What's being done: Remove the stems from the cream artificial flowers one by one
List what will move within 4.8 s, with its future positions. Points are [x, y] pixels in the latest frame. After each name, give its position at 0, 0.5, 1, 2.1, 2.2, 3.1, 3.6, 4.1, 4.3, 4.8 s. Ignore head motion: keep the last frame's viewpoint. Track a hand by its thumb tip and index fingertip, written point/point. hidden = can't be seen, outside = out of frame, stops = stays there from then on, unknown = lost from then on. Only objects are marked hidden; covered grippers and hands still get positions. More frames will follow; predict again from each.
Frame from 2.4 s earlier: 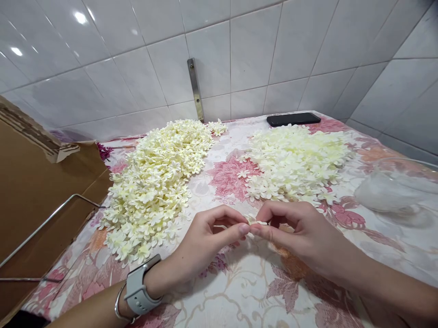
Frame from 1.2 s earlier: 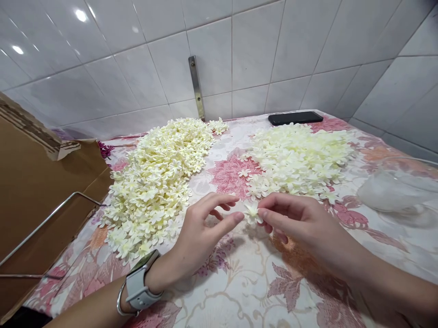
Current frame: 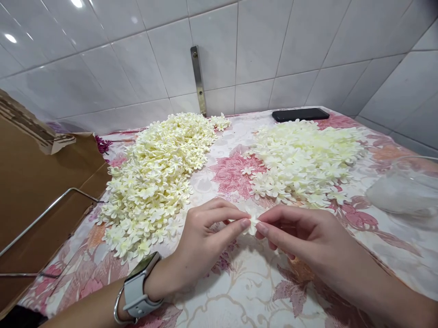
white layered fabric flower: [253, 224] [263, 205] [255, 225] [251, 223] [250, 222] [253, 223] [255, 225] [253, 222] [253, 222] [249, 224]
left hand: [249, 222]/[256, 225] [248, 216]/[249, 217] [251, 225]/[261, 225] [246, 221]/[249, 228] [247, 220]/[248, 227] [250, 220]/[254, 223] [256, 226]/[257, 229] [252, 223]/[256, 224] [252, 223]/[254, 227] [247, 223]/[244, 230]
right hand: [255, 224]/[253, 236] [267, 205]/[271, 219] [255, 226]/[259, 237] [251, 230]/[255, 236] [252, 233]/[256, 237] [259, 225]/[261, 235] [255, 222]/[254, 229] [255, 228]/[256, 241] [252, 228]/[256, 237] [250, 229]/[252, 236]

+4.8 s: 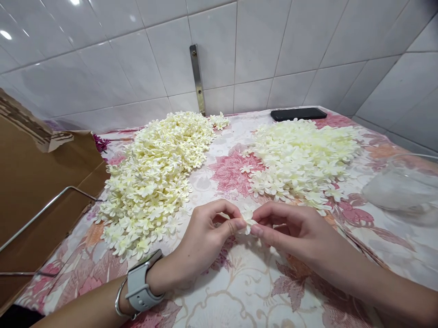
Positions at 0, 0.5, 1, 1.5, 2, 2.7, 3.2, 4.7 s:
white layered fabric flower: [248, 221] [258, 205] [251, 216] [252, 221] [254, 223] [254, 223] [246, 217] [252, 219]
left hand: [246, 220]/[243, 227] [247, 217]/[245, 218] [247, 219]/[251, 220] [249, 220]/[248, 228] [246, 223]/[253, 220] [251, 220]/[254, 220] [238, 205]/[237, 212] [247, 213]/[249, 211]
right hand: [250, 226]/[251, 233] [262, 204]/[267, 216] [256, 225]/[254, 229] [255, 223]/[254, 231] [257, 223]/[261, 234] [252, 226]/[268, 244] [252, 220]/[255, 238] [252, 225]/[271, 248]

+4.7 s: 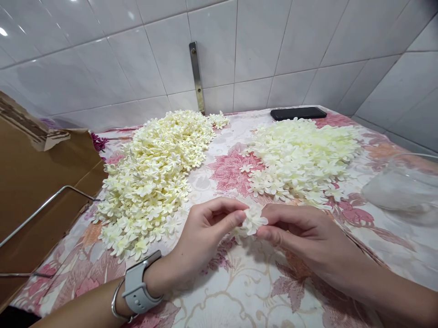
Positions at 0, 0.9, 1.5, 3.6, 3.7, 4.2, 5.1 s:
white layered fabric flower: [253, 219] [255, 221] [257, 208] hidden hidden hidden hidden
left hand: [247, 213]/[250, 211] [250, 220]/[254, 219] [239, 204]/[238, 201] unknown
right hand: [253, 225]/[272, 248] [255, 227]/[268, 251] [261, 207]/[261, 218] [240, 178]/[230, 168] [242, 174]/[233, 165] [227, 152]/[224, 141] [285, 208]/[264, 198]

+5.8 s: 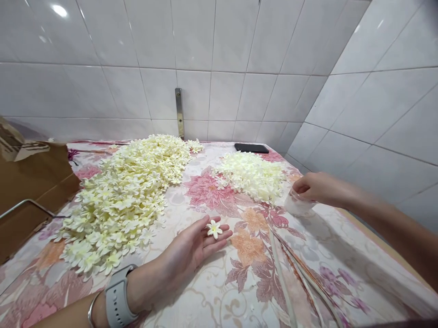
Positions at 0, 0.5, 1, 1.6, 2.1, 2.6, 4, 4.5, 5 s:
cream flower with yellow center: [214, 229] [213, 225] [214, 224] [214, 228] [215, 228] [212, 222] [223, 217] [223, 212] [226, 211]
left hand: [211, 218]/[223, 221] [205, 211]/[217, 220] [207, 217]/[221, 222] [206, 215]/[223, 221] [208, 219]/[228, 231] [216, 223]/[215, 208] [204, 217]/[202, 197] [209, 218]/[208, 203] [210, 217]/[209, 204]
right hand: [290, 188]/[309, 196] [215, 225]/[215, 228] [222, 228]/[207, 226] [217, 233]/[202, 225] [220, 225]/[212, 234] [217, 225]/[205, 217] [224, 219]/[231, 229] [219, 220]/[209, 210] [221, 214]/[215, 214]

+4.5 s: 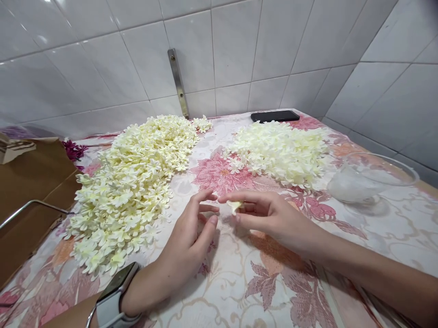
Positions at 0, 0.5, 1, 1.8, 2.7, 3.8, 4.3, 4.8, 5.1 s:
cream flower with yellow center: [235, 206] [239, 206] [239, 219] [233, 226] [218, 213] [221, 220] [221, 225] [222, 224] [225, 215]
left hand: [216, 214]/[215, 194] [218, 212]/[217, 195] [227, 218]/[236, 240] [226, 228]/[224, 247] [226, 214]/[242, 211] [225, 215]/[240, 210] [226, 220]/[233, 216] [231, 221]/[235, 216] [230, 219]/[221, 194]
right hand: [230, 217]/[216, 204] [232, 210]/[224, 209] [228, 223]/[261, 241] [233, 229]/[244, 242] [229, 223]/[221, 209] [228, 228]/[221, 214] [226, 231]/[220, 226] [229, 228]/[220, 224] [231, 218]/[228, 217]

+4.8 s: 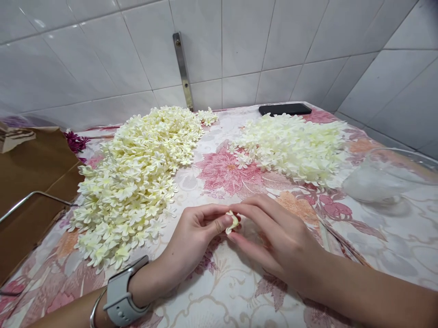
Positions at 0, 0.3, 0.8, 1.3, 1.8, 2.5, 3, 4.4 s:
cream flower with yellow center: [232, 221] [234, 212] hidden hidden hidden [207, 195] [210, 199] [222, 205]
left hand: [242, 218]/[245, 212] [241, 216]/[228, 189] [429, 134]/outside unknown
right hand: [239, 225]/[230, 221] [241, 214]/[237, 213] [239, 219]/[228, 223] [243, 217]/[232, 216] [247, 199]/[242, 191] [248, 193]/[245, 193] [247, 196]/[244, 195] [246, 198]/[242, 199]

